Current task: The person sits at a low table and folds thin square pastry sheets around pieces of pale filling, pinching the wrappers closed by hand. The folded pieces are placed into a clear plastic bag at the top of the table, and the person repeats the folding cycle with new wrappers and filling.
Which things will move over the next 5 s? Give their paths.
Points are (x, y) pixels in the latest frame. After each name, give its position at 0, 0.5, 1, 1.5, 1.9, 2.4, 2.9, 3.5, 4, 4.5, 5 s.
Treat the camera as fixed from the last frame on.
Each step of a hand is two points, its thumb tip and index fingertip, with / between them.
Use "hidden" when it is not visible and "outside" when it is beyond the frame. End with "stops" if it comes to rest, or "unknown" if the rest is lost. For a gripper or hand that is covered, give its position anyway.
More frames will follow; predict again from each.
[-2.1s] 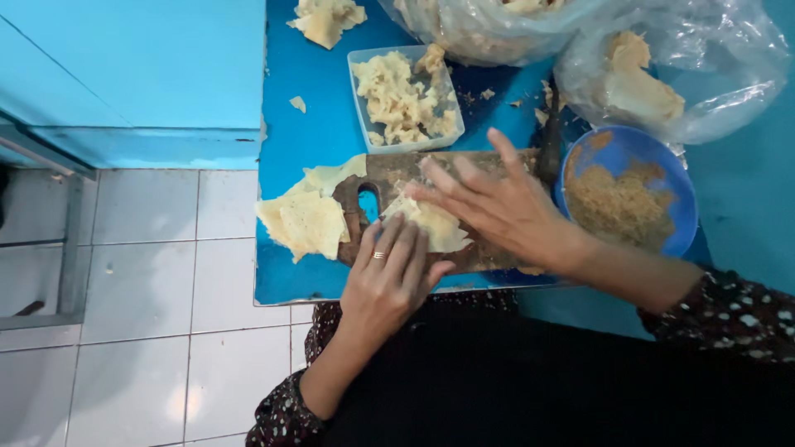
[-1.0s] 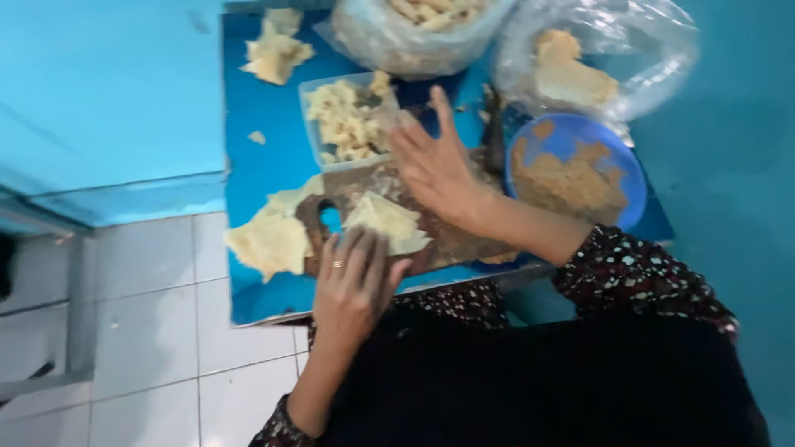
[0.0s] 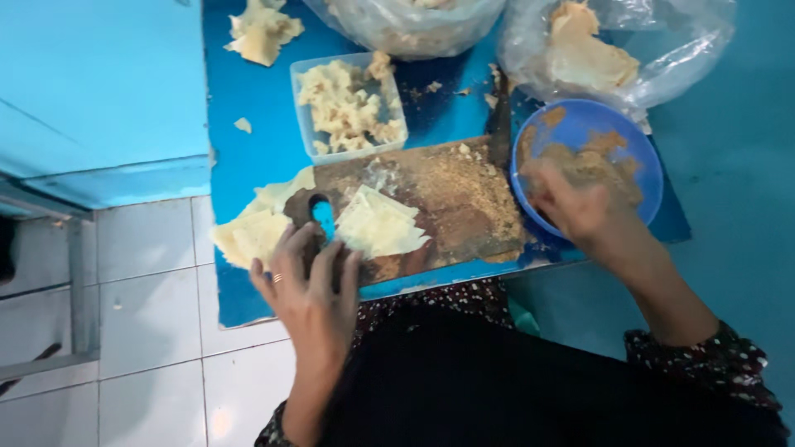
thin pastry wrapper: (378, 223) (375, 213) (383, 219) (381, 216) (386, 209) (381, 208) (382, 200) (382, 190) (400, 162) hidden hidden
left hand: (355, 255)/(337, 243) (361, 246)/(354, 247) (382, 247)/(378, 243) (380, 248)/(376, 235) (381, 241)/(375, 231) (376, 230)/(372, 226) (380, 217)/(369, 210) (377, 224)/(360, 177) (381, 227)/(371, 191) (377, 222)/(364, 207) (342, 255)/(329, 239)
right hand: (533, 205)/(528, 169) (399, 254)/(383, 231) (439, 243)/(426, 225) (410, 237)/(408, 224) (400, 264)/(400, 234) (400, 227)/(400, 217) (398, 212)/(399, 204) (386, 186)/(391, 172) (404, 167)/(405, 157) outside (549, 215)/(532, 188)

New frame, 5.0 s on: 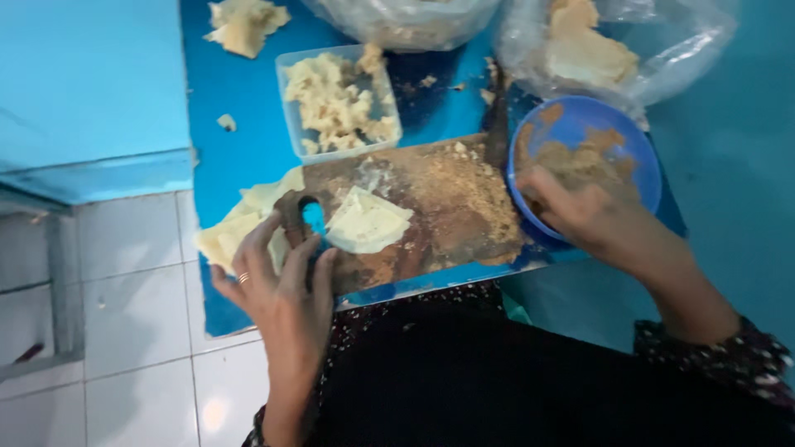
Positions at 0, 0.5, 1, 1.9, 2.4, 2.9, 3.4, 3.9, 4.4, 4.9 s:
thin pastry wrapper: (366, 221) (366, 221) (358, 222) (362, 221) (355, 220) (354, 217) (359, 207) (357, 200) (351, 201) (350, 207)
left hand: (331, 256)/(317, 240) (351, 241)/(328, 230) (343, 239)/(333, 237) (362, 232)/(354, 218) (350, 260)/(353, 234) (358, 244)/(354, 231) (359, 217)/(349, 205) (356, 207)/(349, 202) (353, 216)/(353, 208) (354, 233)/(349, 226)
right hand: (540, 209)/(524, 182) (526, 186)/(553, 160) (397, 226)/(380, 209) (401, 230)/(410, 218) (396, 244)/(391, 228) (385, 256)/(386, 222) (381, 212)/(372, 193) (379, 204)/(376, 193) (370, 206)/(371, 193) (388, 198)/(379, 192)

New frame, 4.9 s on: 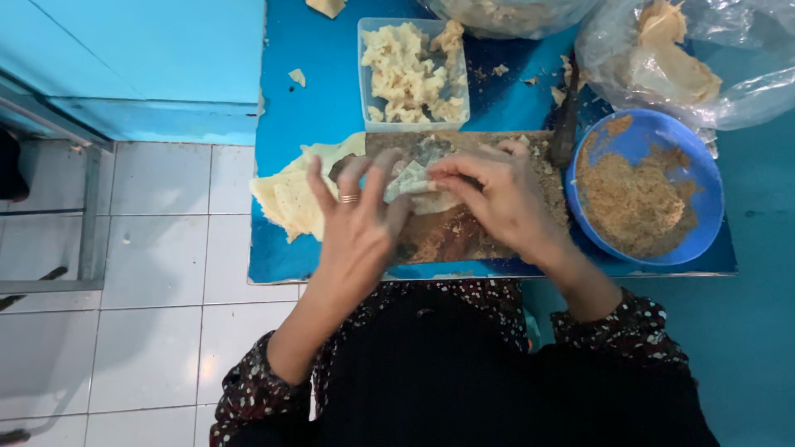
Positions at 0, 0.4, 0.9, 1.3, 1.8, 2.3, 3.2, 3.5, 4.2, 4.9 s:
thin pastry wrapper: (414, 183) (415, 176) (419, 175) (414, 174) (415, 174) (410, 165) (435, 194) (424, 211) (420, 215) (416, 222)
left hand: (401, 211)/(399, 203) (410, 201)/(406, 195) (409, 191)/(407, 177) (409, 191)/(409, 157) (409, 192)/(405, 167) (412, 192)/(401, 147) (425, 208)/(424, 171) (414, 220)/(412, 202) (419, 226)/(413, 210) (417, 227)/(416, 206)
right hand: (441, 183)/(434, 175) (432, 200)/(436, 188) (429, 190)/(433, 178) (428, 190)/(433, 176) (424, 173)/(432, 158) (416, 162)/(426, 150) (453, 194)/(439, 202) (441, 222)/(424, 210) (445, 236)/(450, 210) (483, 175)/(480, 164)

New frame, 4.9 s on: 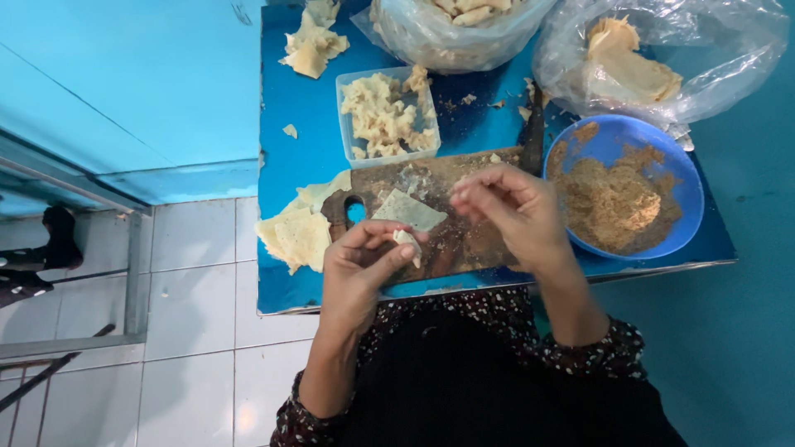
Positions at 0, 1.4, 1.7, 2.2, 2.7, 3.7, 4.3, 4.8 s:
left hand: (408, 250)/(405, 231) (385, 221)/(376, 213) (387, 223)/(383, 222) (385, 226)/(382, 206) (384, 224)/(383, 205) (400, 225)/(403, 206) (398, 240)/(401, 222) (400, 218)/(392, 213)

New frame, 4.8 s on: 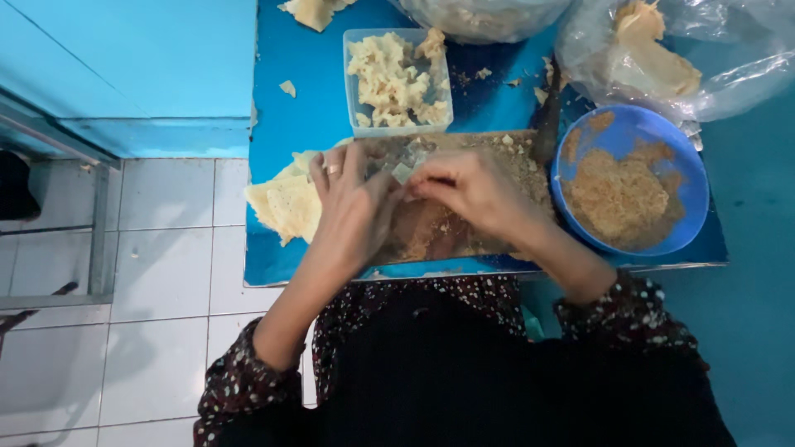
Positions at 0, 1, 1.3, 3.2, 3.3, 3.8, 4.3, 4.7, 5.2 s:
thin pastry wrapper: hidden hidden hidden (312, 210) (310, 210) (407, 220) stops
left hand: (400, 195)/(392, 188) (396, 189)/(397, 179) (396, 184)/(396, 179) (299, 194)/(292, 189) (297, 197)/(288, 191) (383, 217)/(373, 202) (400, 229)/(395, 212) (364, 164)/(350, 135) (372, 129)/(355, 112)
right hand: (417, 192)/(412, 184) (415, 190)/(417, 179) (418, 191)/(419, 169) outside (446, 85)/(420, 54) (408, 218)/(393, 170) (448, 106)/(409, 82) (457, 128)/(428, 103) (410, 116)/(421, 94)

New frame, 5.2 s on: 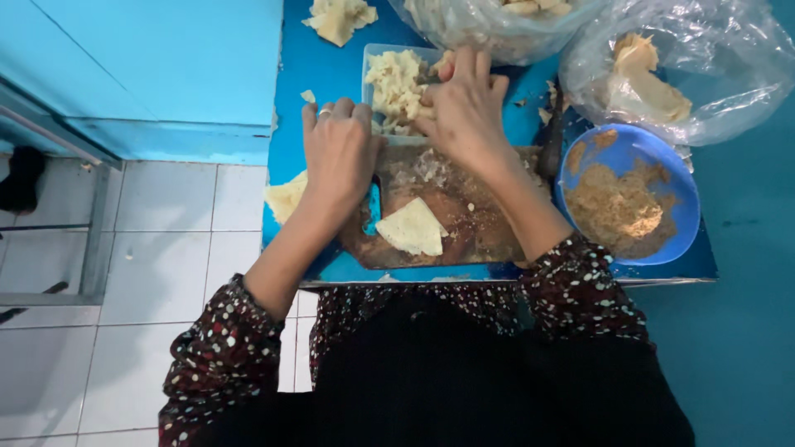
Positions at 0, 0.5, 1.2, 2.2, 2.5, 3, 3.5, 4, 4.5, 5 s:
thin pastry wrapper: (412, 228) (412, 228) (412, 228) (412, 228) (413, 231) (421, 220) (433, 230) (422, 222) (446, 203) (427, 226)
lump of pale paste: (422, 112) (430, 151) (429, 162) (424, 168) stops
left hand: (381, 140)/(366, 123) (380, 127)/(364, 111) (379, 125)/(363, 110) (354, 182)/(354, 170) (396, 257)/(390, 234) (382, 249)/(364, 209) (414, 241)/(417, 210) (406, 226)/(410, 216) (362, 218)/(372, 207) (414, 231)/(405, 196)
right hand: (417, 129)/(428, 110) (433, 179)/(437, 146) (480, 187)/(435, 167) (468, 205)/(440, 182) (455, 213)/(442, 195) (440, 220)/(447, 177) (463, 230)/(465, 188) (436, 230)/(449, 182) (468, 201)/(489, 160) (446, 226)/(462, 183)

